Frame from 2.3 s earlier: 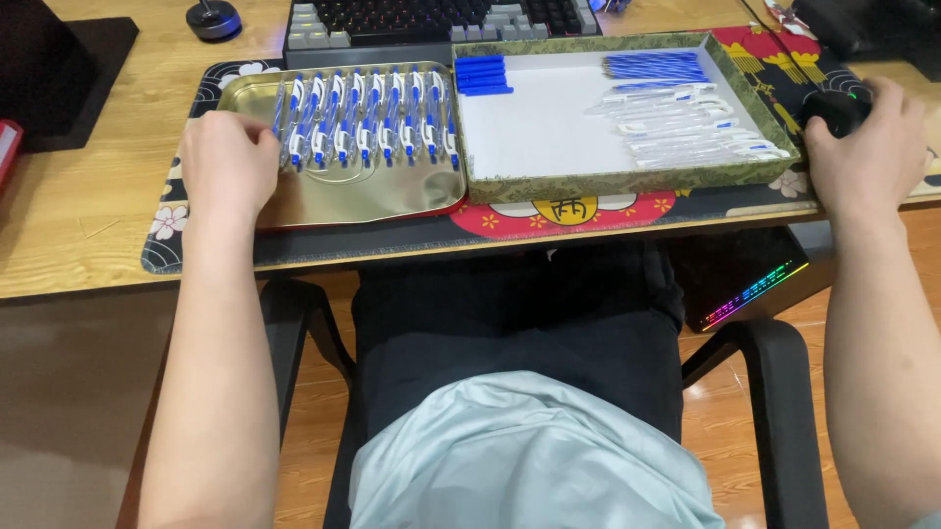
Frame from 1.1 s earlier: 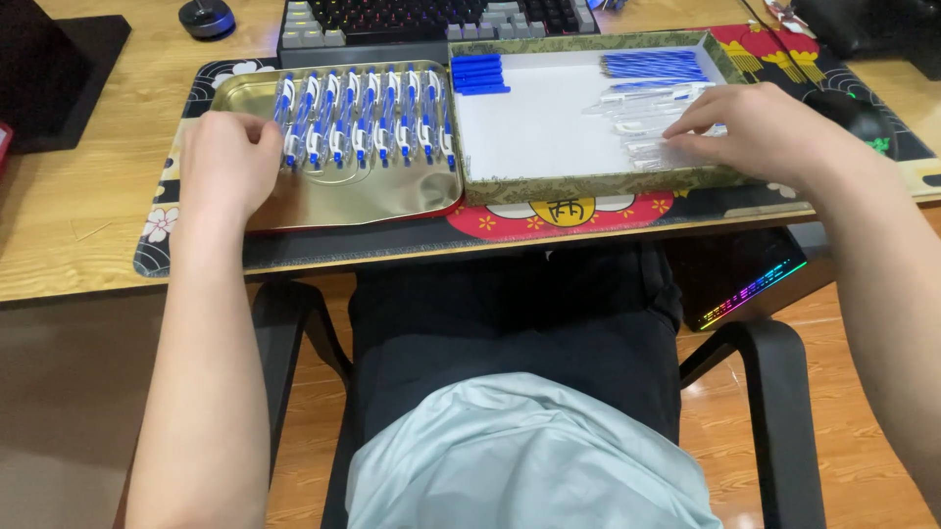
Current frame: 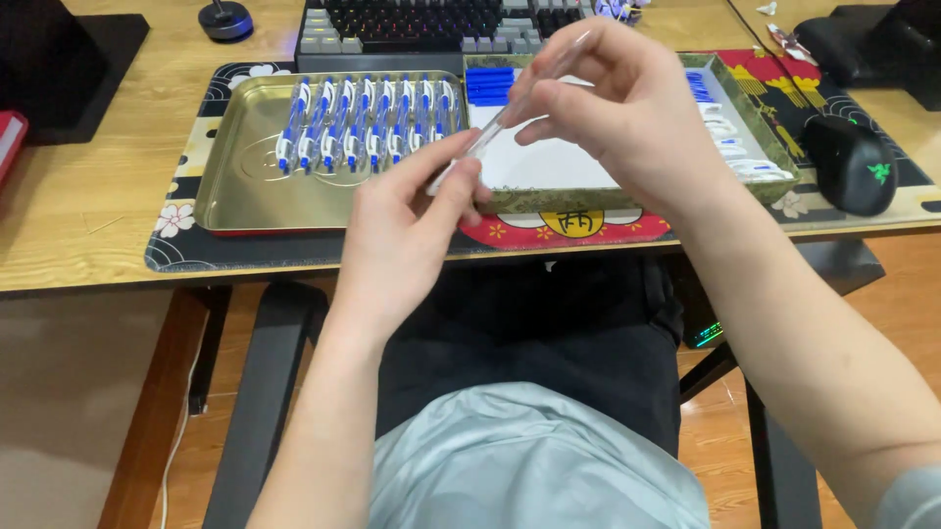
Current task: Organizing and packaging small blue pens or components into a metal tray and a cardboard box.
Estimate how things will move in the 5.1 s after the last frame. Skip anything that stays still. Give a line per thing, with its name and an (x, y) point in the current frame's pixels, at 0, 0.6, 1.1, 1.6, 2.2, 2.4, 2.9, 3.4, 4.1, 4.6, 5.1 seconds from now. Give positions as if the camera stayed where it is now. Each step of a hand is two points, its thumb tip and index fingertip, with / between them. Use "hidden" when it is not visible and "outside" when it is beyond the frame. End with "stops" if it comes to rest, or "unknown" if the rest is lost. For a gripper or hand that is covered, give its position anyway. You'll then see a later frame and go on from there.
clear pen barrel with white clip: (510, 112) (436, 124) (442, 132) (433, 129) (442, 194) (438, 202) hidden hidden hidden (435, 207) (440, 216)
small metal spring: hidden hidden (492, 174) (513, 150) (503, 119) (480, 155) (468, 164) hidden hidden hidden hidden
thin blue ink refill: hidden hidden hidden hidden hidden hidden hidden hidden (661, 86) (523, 152) (532, 161)
left hand: (471, 167)/(482, 137) (413, 158)/(421, 132) (415, 163)/(428, 142) (407, 153)/(412, 130) (466, 177)/(476, 173) (474, 175)/(494, 188) (465, 168)/(484, 187) (455, 168)/(482, 179) (463, 177)/(486, 189) (467, 188)/(480, 190) (475, 193)/(486, 196)
right hand: (533, 93)/(541, 78) (500, 186)/(493, 195) (493, 165)/(492, 176) (510, 138)/(515, 152) (510, 97)/(508, 108) (483, 143)/(481, 149) (476, 171)/(469, 163) (663, 62)/(671, 91) (670, 71)/(667, 73) (543, 139)/(538, 150) (537, 153)/(537, 167)

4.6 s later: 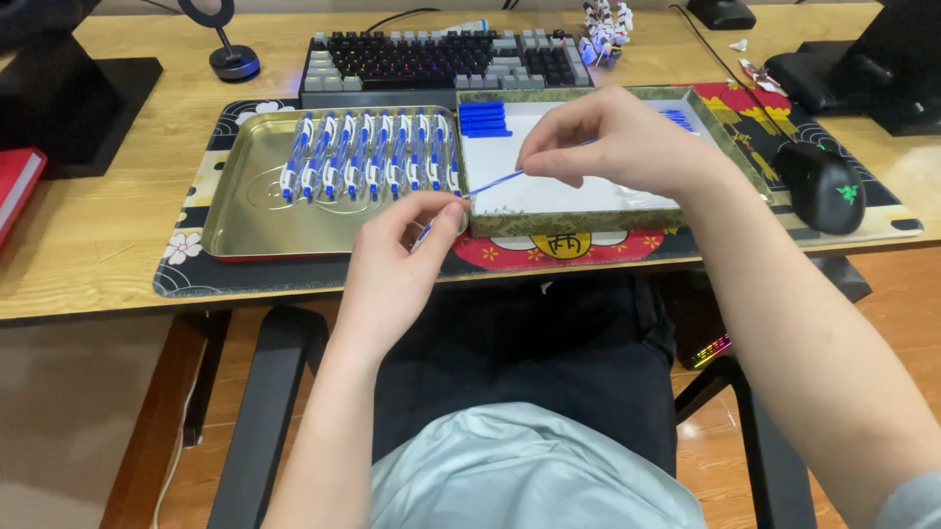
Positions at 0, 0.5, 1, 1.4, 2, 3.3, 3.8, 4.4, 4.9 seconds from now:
clear pen barrel with white clip: (426, 229) (431, 237) (445, 241) (443, 242) (441, 246) hidden hidden hidden hidden
blue pen plunger: (488, 134) (488, 134) (488, 134) (488, 134) (482, 138) (504, 176) (503, 187) (479, 183) (486, 210)
left hand: (455, 211)/(468, 212) (463, 216)/(474, 218) (479, 224)/(487, 221) (479, 224)/(485, 224) (476, 230)/(479, 234) (473, 214)/(489, 223) (482, 220)/(492, 214) (465, 207)/(477, 204) (479, 214)/(491, 211)
right hand: (525, 166)/(522, 176) (519, 179)/(520, 191) (511, 193)/(505, 200) (509, 139)/(502, 152) (508, 134)/(498, 136) (480, 208)/(467, 207) (488, 198)/(472, 208) (474, 192)/(477, 183) (503, 217)/(471, 205)

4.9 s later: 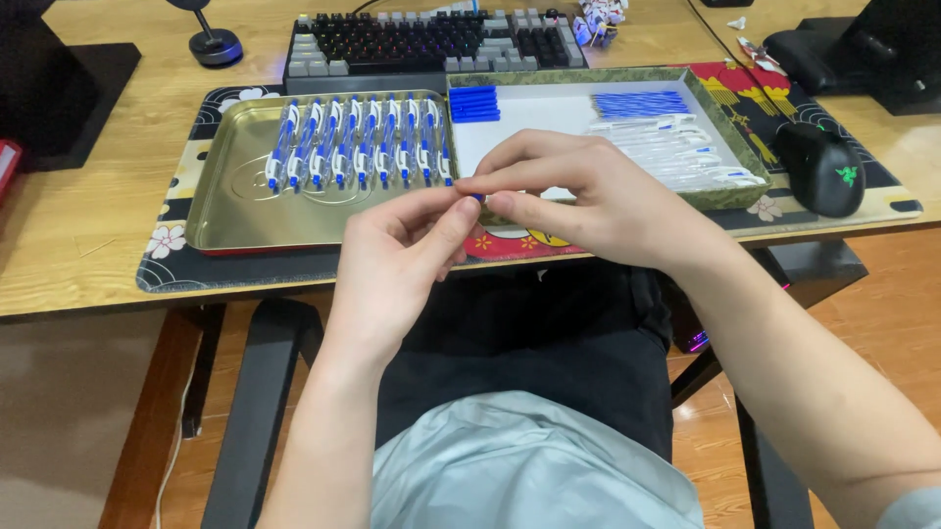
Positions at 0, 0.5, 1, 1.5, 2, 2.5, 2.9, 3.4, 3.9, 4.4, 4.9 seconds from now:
clear pen barrel with white clip: hidden (421, 283) (415, 273) (415, 269) (408, 268) (413, 273) (410, 271) (400, 267) (403, 265) (413, 284) (412, 243)
left hand: (471, 203)/(484, 198) (418, 170)/(429, 181) (373, 189)/(374, 229) (349, 171)/(373, 223) (358, 188)/(365, 233) (367, 195)/(365, 235) (366, 193)/(365, 233) (351, 188)/(349, 229) (340, 172)/(359, 233) (374, 170)/(361, 239) (347, 181)/(375, 200)
right hand: (496, 205)/(462, 193) (765, 43)/(739, 46) (788, 143)/(814, 109) (788, 140)/(813, 118) (790, 142)/(823, 126) (791, 138)/(821, 113) (791, 141)/(819, 112) (791, 140)/(819, 116) (790, 141)/(819, 116) (790, 141)/(830, 118) (791, 142)/(831, 125)

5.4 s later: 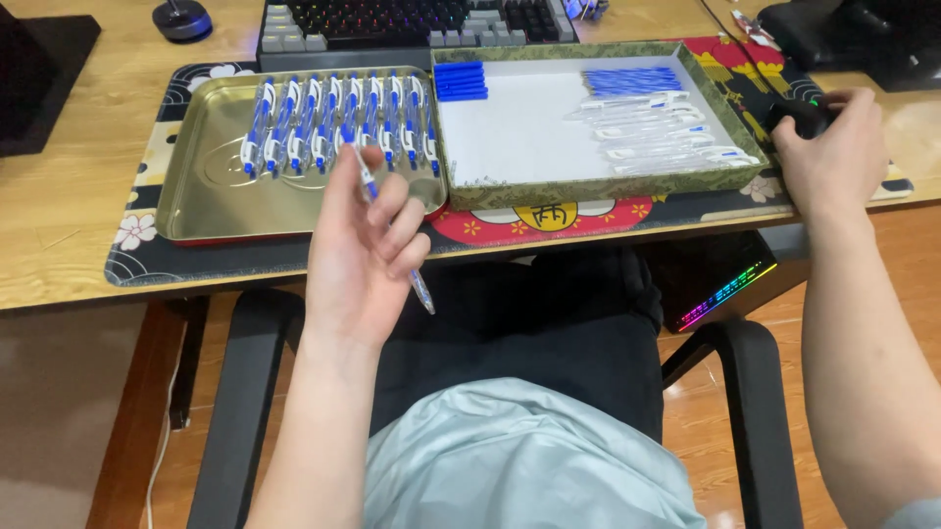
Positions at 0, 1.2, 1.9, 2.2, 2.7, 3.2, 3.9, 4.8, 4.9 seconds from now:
clear pen barrel with white clip: (393, 231) (407, 259) (403, 253) (411, 218) (146, 119) (82, 102) hidden (246, 113) (246, 115)
left hand: (348, 150)/(376, 164) (360, 153)/(371, 225) (346, 155)/(376, 223) (383, 163)/(421, 169) (136, 139)/(131, 116) outside/(18, 37) (196, 104)/(221, 102) (265, 98)/(244, 152) (265, 101)/(242, 147)

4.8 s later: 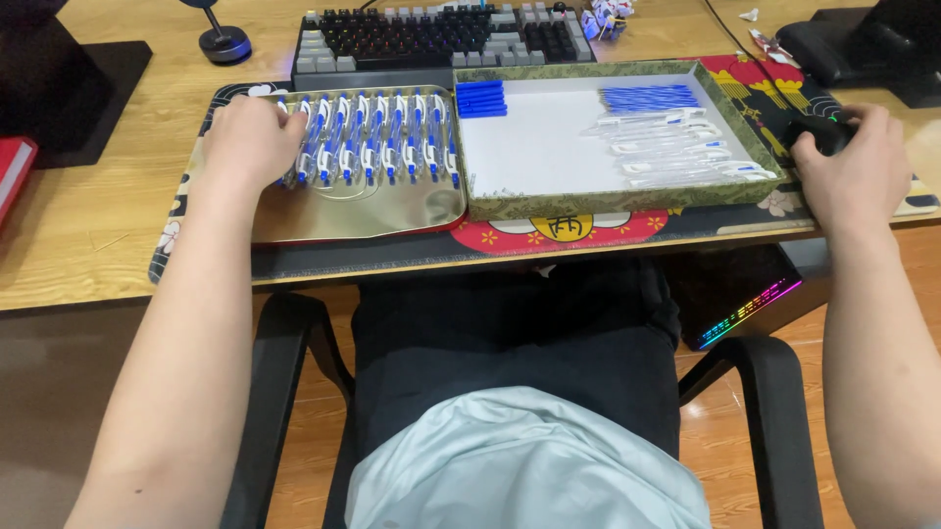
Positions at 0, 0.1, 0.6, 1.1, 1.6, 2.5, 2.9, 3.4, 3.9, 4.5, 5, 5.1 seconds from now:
clear pen barrel with white clip: hidden hidden hidden hidden hidden (662, 140) (649, 142) (654, 142) (663, 137) (581, 114) (520, 159) (517, 198)
left hand: (297, 111)/(276, 161) (297, 114)/(275, 156) (294, 113)/(274, 154) (296, 104)/(290, 96) (411, 168)/(435, 147) (472, 205)/(499, 202) (473, 208)/(500, 207) (478, 213)/(505, 214) (490, 216)/(515, 219) (503, 210)/(505, 171) (489, 199)/(494, 185) (489, 214)/(489, 198)
right hand: (806, 135)/(845, 116) (806, 135)/(847, 116) (807, 134)/(846, 116) (806, 133)/(838, 112) (697, 123)/(690, 108) (644, 143)/(652, 140) (658, 135)/(679, 136) (655, 147)/(648, 133) (665, 149)/(655, 142) (586, 124)/(587, 110) (733, 63)/(737, 69) (799, 90)/(805, 88)

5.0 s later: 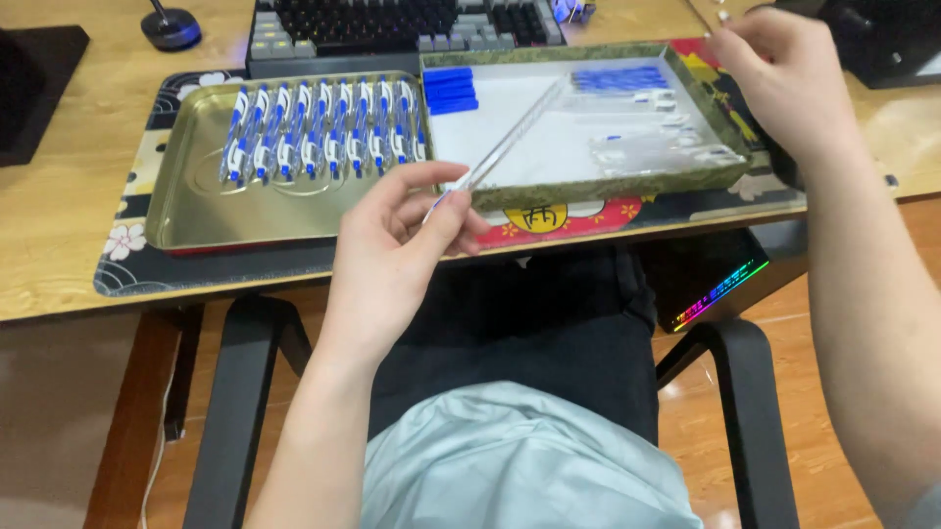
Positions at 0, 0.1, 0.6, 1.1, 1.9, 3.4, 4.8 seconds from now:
clear pen barrel with white clip: (496, 151) (493, 193) (553, 326) (507, 345) (497, 340) hidden hidden
left hand: (464, 195)/(468, 179) (464, 211)/(464, 193) (568, 339)/(581, 345) (519, 348)/(505, 362) (505, 348)/(497, 361) (516, 335)/(503, 356) (528, 332)/(515, 366)
right hand: (709, 46)/(712, 52) (771, 73)/(777, 71) (771, 114)/(805, 93) (766, 125)/(781, 101) (764, 126)/(790, 96) (473, 148)/(468, 135) (455, 162)/(459, 169)

